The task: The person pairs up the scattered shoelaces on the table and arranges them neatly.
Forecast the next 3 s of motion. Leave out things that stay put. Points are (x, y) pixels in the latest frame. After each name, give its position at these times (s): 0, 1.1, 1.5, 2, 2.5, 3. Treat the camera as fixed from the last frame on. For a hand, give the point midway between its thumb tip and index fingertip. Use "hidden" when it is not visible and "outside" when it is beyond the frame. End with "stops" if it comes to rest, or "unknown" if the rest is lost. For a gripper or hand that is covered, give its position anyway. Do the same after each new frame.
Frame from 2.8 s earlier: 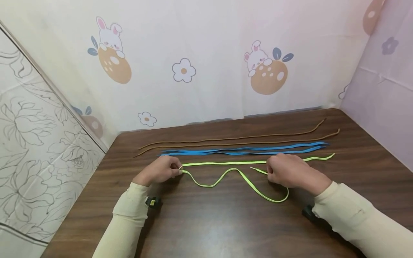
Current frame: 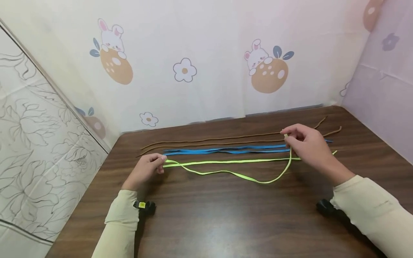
neon green shoelace: (237, 174) (240, 158) (242, 150) (244, 148) (244, 155) hidden
left hand: (171, 161) (166, 154) (166, 155) (167, 156) (167, 162) unknown
right hand: (290, 135) (312, 123) (323, 122) (328, 123) (328, 144) unknown

